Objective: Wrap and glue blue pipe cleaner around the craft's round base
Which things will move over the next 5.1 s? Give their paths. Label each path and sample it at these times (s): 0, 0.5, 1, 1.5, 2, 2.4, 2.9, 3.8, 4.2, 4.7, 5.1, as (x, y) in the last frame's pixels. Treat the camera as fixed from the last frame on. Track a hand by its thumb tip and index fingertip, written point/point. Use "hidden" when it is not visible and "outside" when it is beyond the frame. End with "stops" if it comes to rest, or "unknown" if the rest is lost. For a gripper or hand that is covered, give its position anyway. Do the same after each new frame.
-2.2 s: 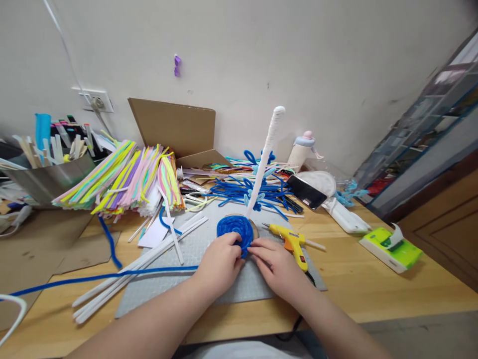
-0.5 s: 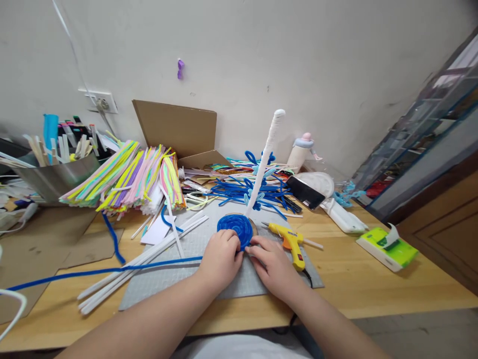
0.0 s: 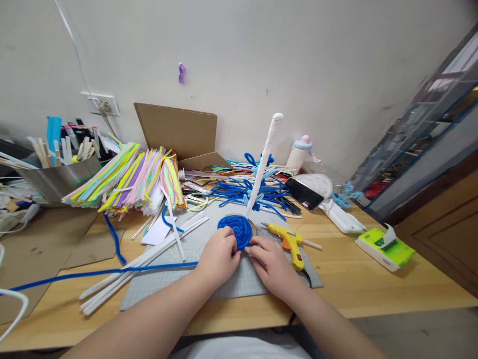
long blue pipe cleaner: (106, 271) (106, 277) (106, 276) (110, 281) (110, 275) (110, 275) (109, 275) (110, 276) (112, 261) (116, 303) (116, 314)
left hand: (236, 250)/(235, 254) (242, 256)/(243, 255) (242, 257)/(244, 260) (243, 256)/(250, 258) (243, 257)/(250, 259) (247, 257)/(248, 260) (249, 257)/(250, 260) (246, 258)/(245, 257) (245, 256)/(247, 254) (246, 254)/(253, 264) (254, 254)/(254, 257)
right hand: (253, 258)/(244, 253) (255, 257)/(243, 251) (253, 253)/(244, 251) (254, 250)/(245, 254) (254, 250)/(245, 253) (254, 252)/(245, 254) (257, 252)/(247, 256) (252, 248)/(248, 253) stops

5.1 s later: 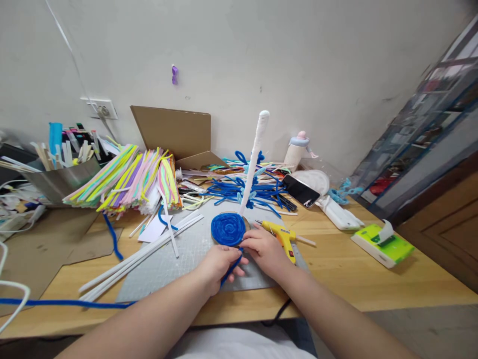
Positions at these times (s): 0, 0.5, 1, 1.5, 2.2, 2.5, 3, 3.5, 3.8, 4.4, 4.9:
long blue pipe cleaner: (108, 305) (110, 317) (110, 272) (112, 271) (111, 268) (111, 287) stops
left hand: (245, 251)/(244, 254) (239, 256)/(243, 255) (233, 254)/(239, 254) (233, 246)/(238, 250) (240, 246)/(236, 257) (242, 252)/(241, 262) (240, 253)/(239, 258) stops

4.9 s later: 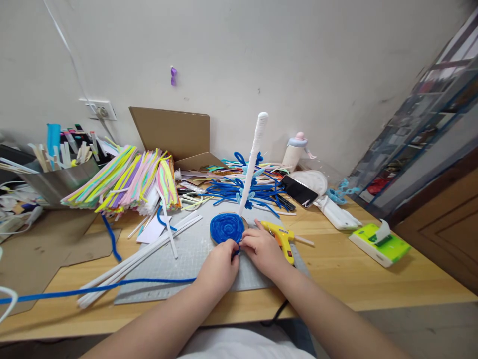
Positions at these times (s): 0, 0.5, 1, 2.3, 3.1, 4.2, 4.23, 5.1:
long blue pipe cleaner: (110, 286) (110, 277) (112, 280) (110, 302) (111, 290) (111, 295) (111, 295) (112, 291)

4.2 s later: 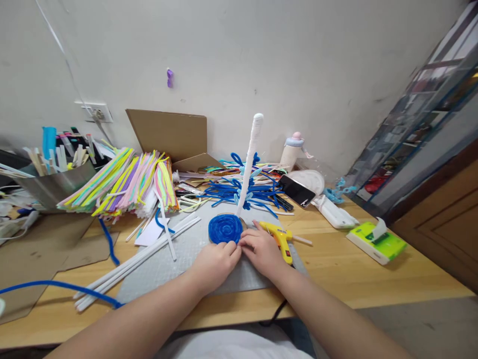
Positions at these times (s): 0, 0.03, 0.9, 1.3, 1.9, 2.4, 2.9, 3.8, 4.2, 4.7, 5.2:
long blue pipe cleaner: (108, 299) (108, 299) (110, 295) (108, 296) (106, 297) (106, 297) (107, 295) (99, 324) (101, 324) (105, 278) (104, 280)
left hand: (233, 257)/(238, 251) (233, 258)/(237, 252) (228, 258)/(237, 248) (231, 254)/(236, 247) (232, 250)/(235, 251) (232, 251)/(235, 250) (231, 253)/(234, 250) (240, 243)/(240, 252) (234, 249)/(236, 257) (232, 255)/(230, 259) (230, 264)/(229, 271)

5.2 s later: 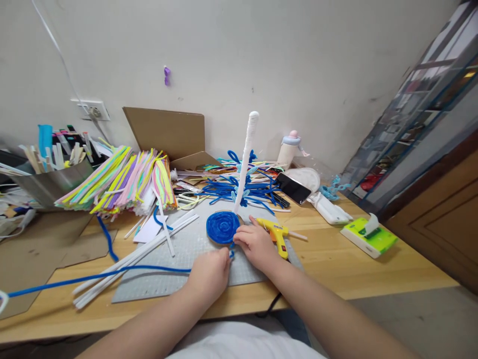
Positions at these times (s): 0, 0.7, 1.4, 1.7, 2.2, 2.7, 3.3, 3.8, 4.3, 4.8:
yellow hot glue gun: (277, 232) (277, 232) (277, 232) (277, 232) (277, 232) (277, 232) (277, 232) (277, 232) (274, 231) (295, 216)
long blue pipe cleaner: (103, 274) (96, 245) stops
left hand: (228, 259)/(226, 266) (238, 245)/(234, 258) (235, 248)/(237, 251) (231, 248)/(233, 255) (229, 251)/(231, 256) (229, 244)/(226, 244) (227, 243)/(228, 246) (223, 243)/(226, 245) (229, 250)/(234, 236) (233, 244)/(235, 244)
right hand: (237, 239)/(235, 245) (238, 240)/(234, 245) (238, 238)/(231, 240) (241, 235)/(231, 232) (237, 235)/(234, 239) (238, 236)/(234, 239) (238, 236)/(233, 238) (257, 228)/(249, 220) (275, 242)/(282, 245) (294, 218)/(293, 227)

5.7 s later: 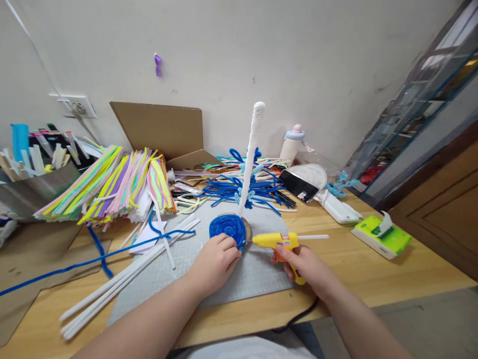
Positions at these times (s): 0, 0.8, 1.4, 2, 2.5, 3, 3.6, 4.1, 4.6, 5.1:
yellow hot glue gun: (283, 242) (281, 243) (275, 251) (272, 253) (265, 260) (295, 235) stops
left hand: (240, 256)/(241, 261) (238, 257)/(238, 263) (234, 261)/(236, 265) (219, 245)/(226, 243) (219, 246)/(227, 244) (228, 248)/(227, 251) (236, 254)/(236, 252) (241, 254)/(241, 256) (246, 247)/(245, 249) (235, 243)/(234, 248)
right hand: (276, 244)/(275, 260) (272, 246)/(275, 259) (268, 258)/(265, 253) (265, 260)/(262, 259) (259, 267)/(257, 264) (293, 228)/(291, 248) (256, 247)/(251, 251) (257, 243)/(240, 236) stops

